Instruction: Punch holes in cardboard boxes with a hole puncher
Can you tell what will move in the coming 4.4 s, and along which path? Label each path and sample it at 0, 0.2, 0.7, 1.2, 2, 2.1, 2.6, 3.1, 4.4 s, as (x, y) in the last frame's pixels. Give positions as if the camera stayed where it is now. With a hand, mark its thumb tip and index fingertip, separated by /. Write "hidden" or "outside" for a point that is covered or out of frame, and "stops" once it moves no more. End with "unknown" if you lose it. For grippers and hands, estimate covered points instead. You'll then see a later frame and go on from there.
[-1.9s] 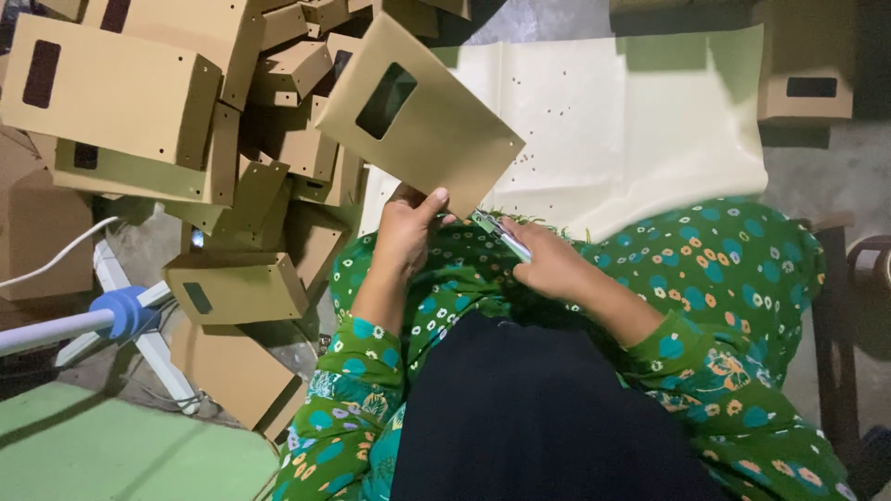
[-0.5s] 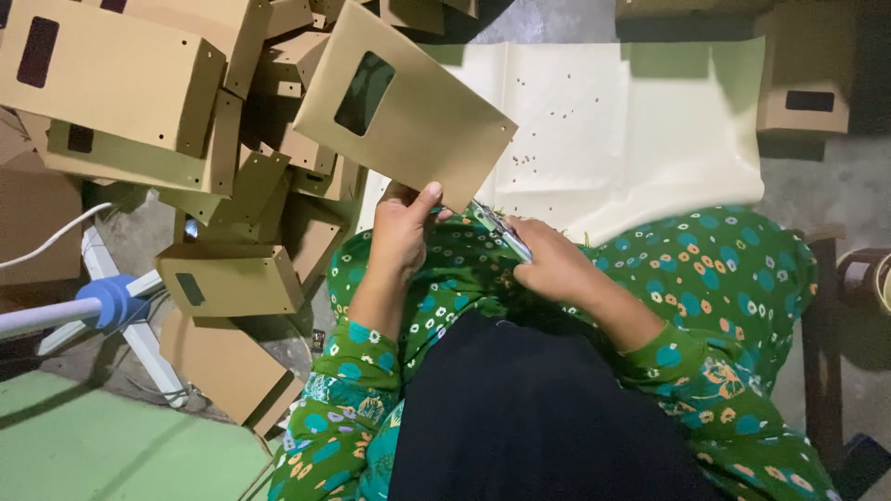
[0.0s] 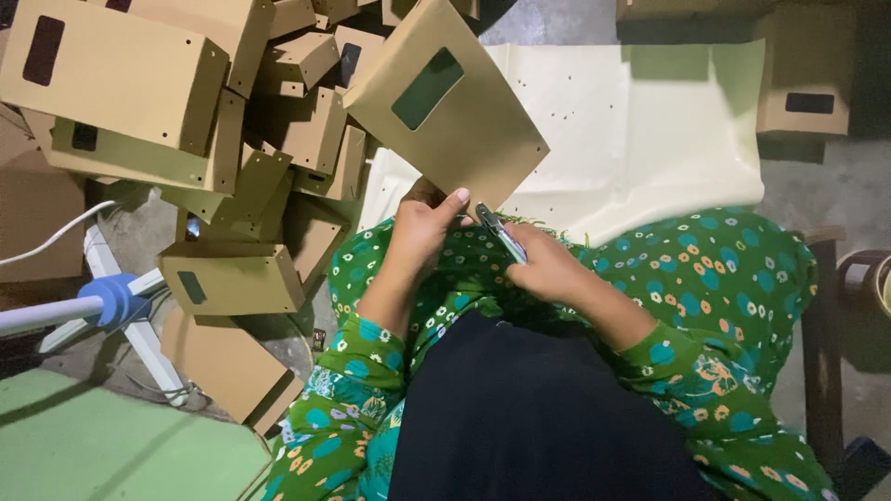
brown cardboard box with window: (448, 111) (448, 114) (459, 109) (451, 121) (459, 83) (396, 82) (201, 309) (199, 274) (260, 333)
metal hole puncher: (501, 232) (500, 233) (499, 235) (495, 239) (499, 221) (501, 218) (551, 169) (565, 171) (565, 171)
brown cardboard box with window: (806, 74) (806, 74) (806, 74) (806, 74) (806, 74) (806, 74) (806, 74) (814, 79) (513, 189)
left hand: (466, 194)/(453, 179) (467, 189)/(454, 175) (469, 190)/(458, 177) (467, 192)/(455, 182) (449, 136)/(428, 130) (392, 149)/(384, 148) (192, 355)/(204, 345) (220, 307)/(218, 307) (455, 212)/(434, 192)
right hand: (509, 272)/(500, 224) (509, 271)/(501, 223) (509, 272)/(501, 229) (496, 283)/(491, 248) (516, 262)/(515, 221) (520, 262)/(517, 219) (545, 201)/(574, 163) (792, 134)/(821, 132) (582, 277)/(616, 232)

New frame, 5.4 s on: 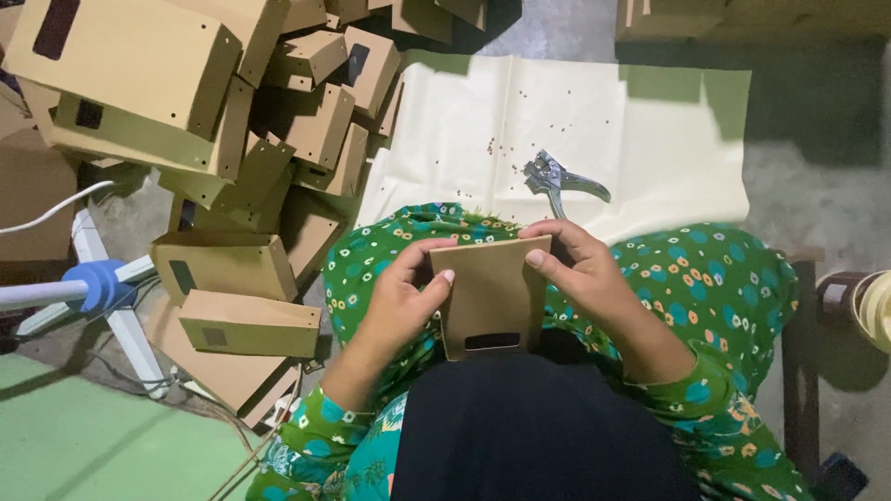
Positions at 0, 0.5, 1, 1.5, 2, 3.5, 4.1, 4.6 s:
metal hole puncher: (557, 181) (557, 181) (557, 181) (557, 181) (548, 177) (475, 213) (493, 203) (531, 205)
brown cardboard box with window: (490, 295) (489, 261) (485, 136) (440, 134) (415, 131) (362, 103) (385, 98) (439, 112)
left hand: (448, 278)/(450, 241) (487, 260)/(503, 221) (525, 252)/(564, 242) (486, 206)/(483, 212) (451, 196)/(439, 191) (444, 187)/(424, 167) (430, 197)/(421, 183) (441, 198)/(430, 201)
right hand: (531, 258)/(525, 234) (546, 250)/(544, 223) (578, 188)/(577, 193) (501, 209)/(499, 210) (556, 217)/(571, 192) (474, 253)/(477, 218) (488, 243)/(490, 200) (539, 248)/(531, 204)

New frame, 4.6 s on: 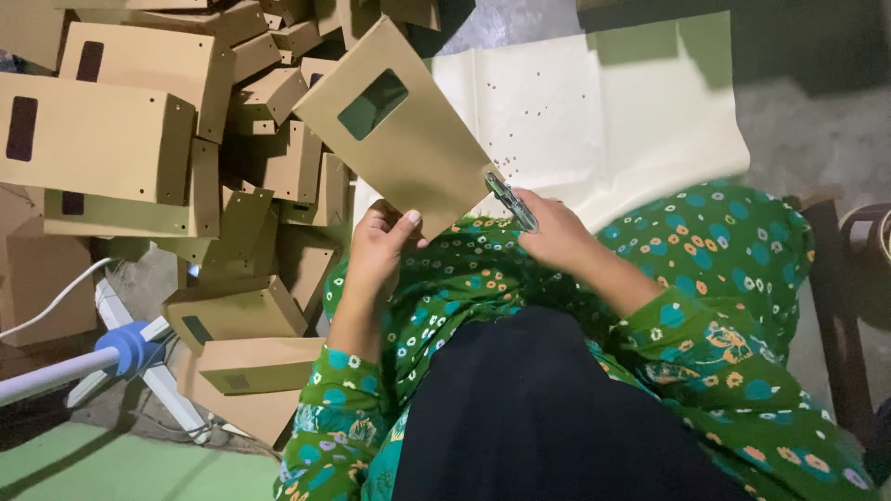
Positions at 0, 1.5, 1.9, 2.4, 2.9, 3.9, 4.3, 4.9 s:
metal hole puncher: (510, 202) (479, 243) (481, 227) (511, 184) (530, 172) (618, 166) (722, 179) outside
brown cardboard box with window: (395, 129) (424, 132) (433, 111) (348, 41) (32, 376) (226, 340) stops
left hand: (417, 213)/(407, 217) (444, 208)/(438, 205) (435, 143)/(407, 133) (394, 58)/(336, 26) (85, 436)/(62, 401) (415, 287)/(398, 245) (410, 288)/(407, 257) (404, 290)/(400, 258)
right hand: (527, 242)/(513, 199) (483, 286)/(477, 244) (481, 264)/(482, 236) (522, 222)/(515, 176) (543, 196)/(554, 178) (602, 206)/(610, 185) (681, 244)/(722, 223) outside

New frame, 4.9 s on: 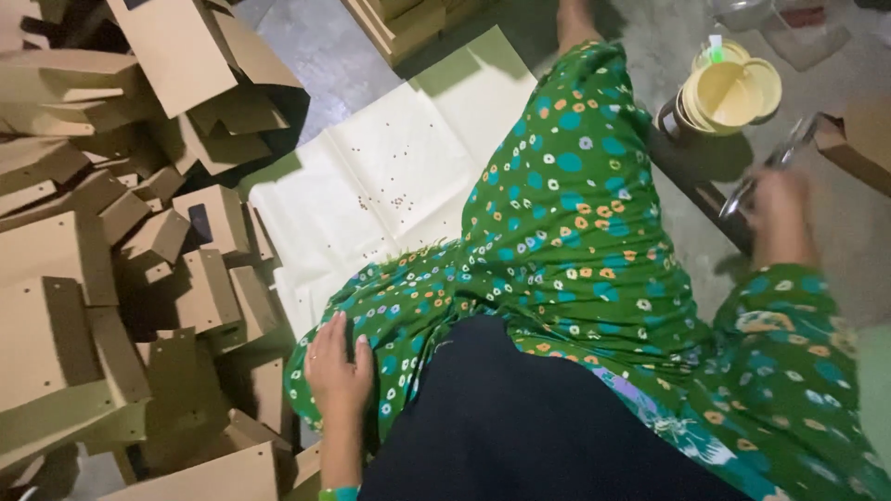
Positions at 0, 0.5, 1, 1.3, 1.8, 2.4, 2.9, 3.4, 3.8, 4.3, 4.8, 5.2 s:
metal hole puncher: (768, 167) (741, 161) (737, 177) (734, 187) stops
left hand: (361, 339)/(343, 314) (481, 276)/(481, 271) (530, 265)/(518, 264) (513, 259)/(491, 251) (513, 263)/(496, 249) (512, 266)/(486, 259) (498, 276)/(482, 272) (491, 272)/(481, 258) (489, 255)/(482, 235) (495, 263)/(494, 252) (407, 215)/(399, 200) (343, 192)/(321, 184)
right hand: (763, 174)/(759, 175) (729, 183)/(745, 188) (727, 53)/(733, 56) (451, 183)/(438, 159) (462, 215)/(443, 188) (423, 247)/(399, 235) (385, 277)/(363, 268) (407, 284)/(384, 283) (438, 123)/(436, 105) (340, 242)/(319, 222) (437, 116)/(428, 90) (417, 134)/(411, 118)

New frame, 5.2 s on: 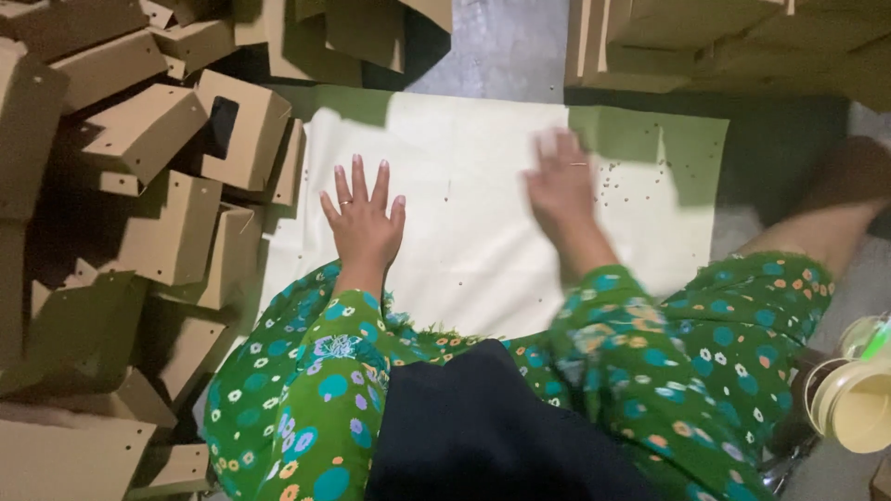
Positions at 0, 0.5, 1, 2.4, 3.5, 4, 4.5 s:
unfolded cardboard box with window: hidden hidden hidden hidden (436, 209) (618, 469) (597, 428)
left hand: (402, 199)/(384, 166) (401, 198)/(383, 165) (401, 194)/(384, 162) (423, 207)/(390, 154) (397, 189)/(356, 161) (583, 465)/(595, 433) (557, 412)/(555, 366)
right hand: (527, 174)/(534, 151) (453, 223)/(452, 184) (623, 164)/(633, 157) (488, 103)/(488, 62) (531, 308)/(501, 271) (668, 467)/(682, 455) outside

